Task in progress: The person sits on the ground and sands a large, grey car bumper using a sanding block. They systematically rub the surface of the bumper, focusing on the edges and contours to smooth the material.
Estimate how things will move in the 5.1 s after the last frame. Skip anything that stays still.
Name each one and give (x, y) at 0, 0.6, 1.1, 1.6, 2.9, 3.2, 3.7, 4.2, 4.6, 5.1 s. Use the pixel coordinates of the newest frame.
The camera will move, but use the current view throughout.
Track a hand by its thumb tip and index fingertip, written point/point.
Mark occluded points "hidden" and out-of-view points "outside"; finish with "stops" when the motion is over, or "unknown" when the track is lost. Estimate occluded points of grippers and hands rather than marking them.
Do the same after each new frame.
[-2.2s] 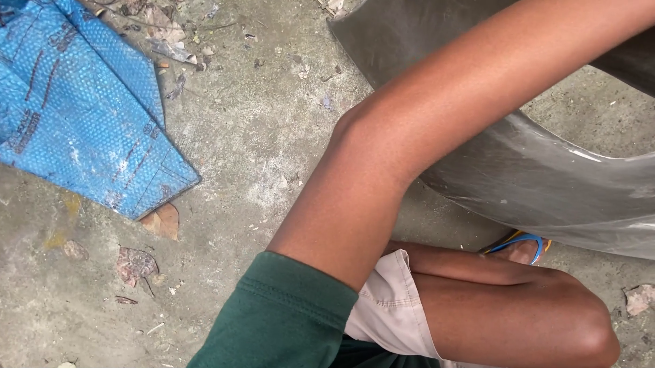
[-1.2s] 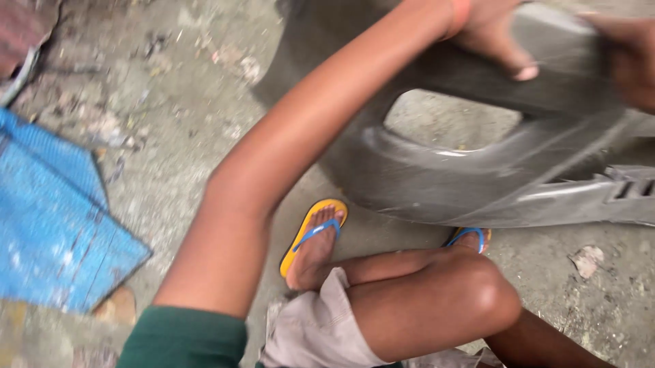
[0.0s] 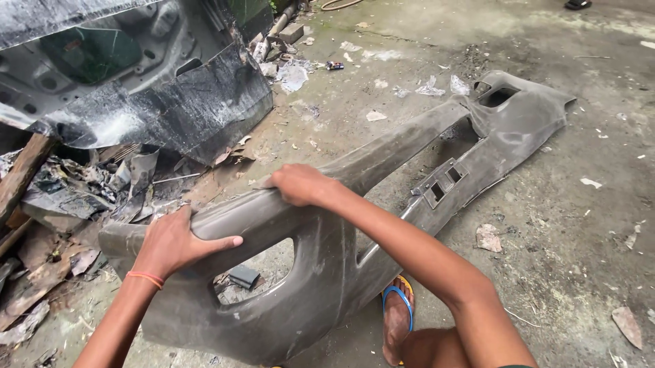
grey car bumper: (343, 230) (341, 204) (333, 206) (339, 219) (331, 211) (316, 212) (320, 205) stops
small grey sanding block: (266, 183) (342, 146) (355, 145) (351, 165) (338, 154) (327, 156) (335, 203) (343, 226) (352, 241) (353, 238)
left hand: (238, 244)/(198, 219) (235, 235)/(195, 189) (235, 243)/(199, 202) (248, 277)/(206, 228) (232, 242)/(200, 202) (227, 216)/(197, 183) (224, 205)/(200, 179) stops
right hand: (283, 192)/(270, 193) (354, 157)/(344, 157) (375, 158)/(356, 153) (371, 170)/(350, 173) (356, 163)/(341, 162) (344, 181)/(325, 160) (349, 224)/(329, 203) (358, 244)/(335, 230) (369, 261)/(343, 247) (372, 253)/(347, 247)

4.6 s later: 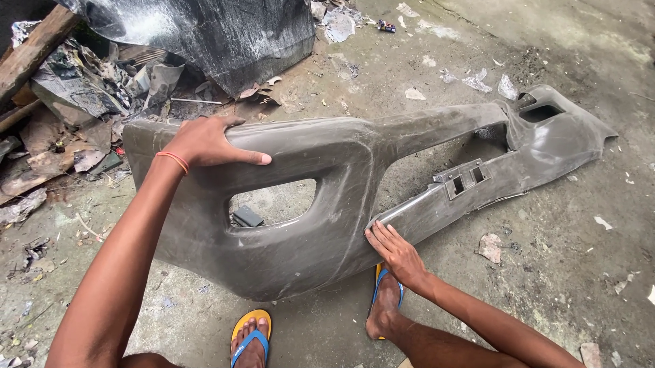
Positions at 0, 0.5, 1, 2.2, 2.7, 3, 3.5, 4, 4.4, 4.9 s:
small grey sanding block: (374, 227) (377, 225) (386, 223) (448, 197) (404, 203) (376, 214) (376, 218) (380, 223) (382, 200) (390, 199)
right hand: (386, 251)/(365, 231) (392, 245)/(369, 233) (405, 241)/(380, 227) (459, 220)/(447, 203) (413, 214)/(402, 209) (385, 222)/(379, 224) (380, 228)/(375, 229) (395, 231)/(377, 228) (383, 203)/(378, 194) (394, 200)/(390, 191)

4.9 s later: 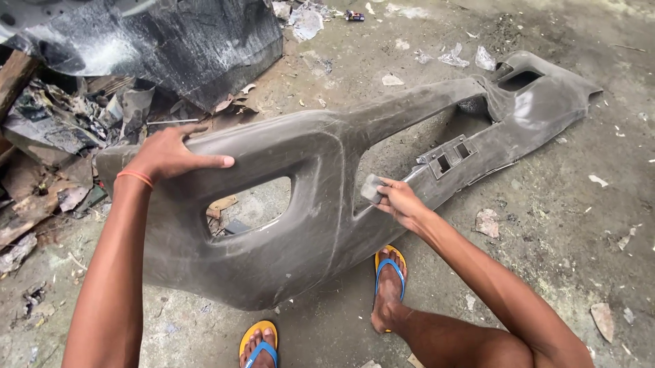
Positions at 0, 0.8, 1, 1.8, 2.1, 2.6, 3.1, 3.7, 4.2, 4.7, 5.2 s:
grey car bumper: (348, 179) (357, 186) (344, 181) (350, 199) (344, 203) (352, 202) (353, 202) (358, 205) (367, 206) (374, 214) (367, 205)
small grey sanding block: (372, 188) (390, 144) (350, 145) (347, 143) (283, 150) (357, 139) (391, 129) (378, 128) (348, 147) (428, 124) (368, 144)
left hand: (236, 163)/(211, 128) (244, 183)/(213, 143) (245, 186)/(212, 145) (249, 245)/(210, 195) (243, 228)/(205, 180) (249, 244)/(208, 199) (255, 257)/(211, 212) (249, 246)/(209, 200) (252, 250)/(211, 200) (260, 285)/(219, 205) (249, 248)/(215, 202)
right hand: (376, 189)/(372, 180) (381, 156)/(385, 141) (354, 173)/(345, 147) (365, 154)/(343, 150) (302, 154)/(281, 159) (367, 139)/(351, 145) (398, 145)/(389, 143) (386, 140)/(373, 142) (362, 155)/(341, 157) (436, 138)/(420, 132) (385, 152)/(364, 151)

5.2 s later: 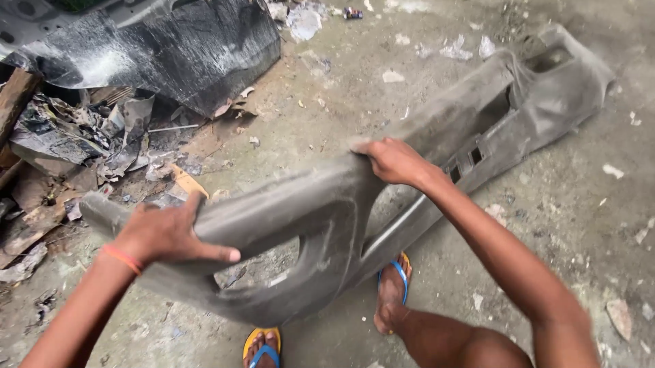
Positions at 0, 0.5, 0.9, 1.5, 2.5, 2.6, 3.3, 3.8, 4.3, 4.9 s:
grey car bumper: (358, 210) (338, 172) (318, 159) (321, 163) (319, 150) (316, 149) (317, 151) (323, 157) (293, 178) (285, 180)
small grey sanding block: (359, 146) (343, 192) (377, 190) (314, 195) (325, 195) (305, 222) (354, 187) (335, 238) (368, 189) (312, 179)
left hand: (237, 257)/(204, 211) (207, 156)/(174, 116) (200, 139)/(160, 98) (268, 212)/(250, 205) (242, 147)/(231, 154) (242, 145)/(231, 153) (240, 145)/(229, 153) (245, 151)/(226, 166) (203, 177)/(185, 200) (205, 203)/(187, 221)
right hand: (377, 154)/(355, 153) (371, 227)/(336, 198) (385, 222)/(370, 191) (326, 208)/(304, 199) (340, 212)/(320, 198) (319, 232)/(298, 226) (361, 211)/(349, 191) (344, 246)/(331, 231) (375, 218)/(362, 191) (341, 190)/(318, 183)

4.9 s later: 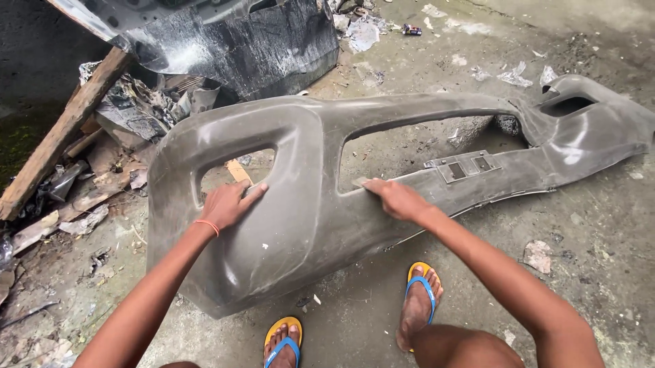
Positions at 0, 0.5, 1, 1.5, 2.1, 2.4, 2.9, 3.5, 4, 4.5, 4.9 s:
small grey sanding block: (361, 183) (366, 185) (359, 190) (363, 185) (356, 176) (379, 213) (362, 220) (423, 216) (405, 216) (428, 232) (418, 212)
left hand: (265, 188)/(244, 202) (265, 192)/(245, 205) (267, 192)/(246, 205) (263, 189)/(244, 203) (263, 177)/(243, 194) (260, 167)/(245, 186) (257, 161)/(244, 182) (253, 161)/(244, 184) stops
right hand: (388, 197)/(366, 187) (393, 204)/(367, 190) (385, 197)/(363, 191) (374, 192)/(369, 192) (376, 200)/(354, 185) (397, 231)/(373, 215) (379, 239)/(360, 225) (423, 221)/(428, 205) (409, 222)/(416, 208) (432, 233)/(435, 221) (415, 213)/(422, 203)

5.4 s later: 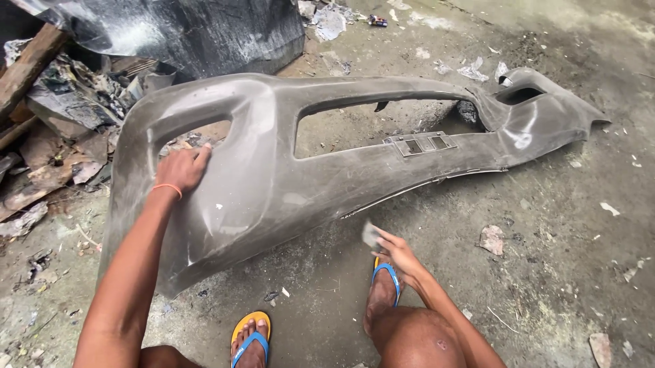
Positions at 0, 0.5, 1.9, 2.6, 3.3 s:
grey car bumper: (307, 166) (308, 167) (282, 212) (249, 204) (243, 193)
small grey sanding block: (370, 235) (382, 179) (349, 176) (266, 206) (255, 207)
left hand: (208, 146)/(201, 169) (211, 149)/(204, 172) (162, 201)/(149, 227) (187, 183)/(163, 182) (213, 178)/(169, 167)
right hand: (379, 238)/(375, 226) (377, 205)/(376, 179) (368, 188)/(350, 180) (292, 225)/(267, 211) (274, 217)/(259, 218)

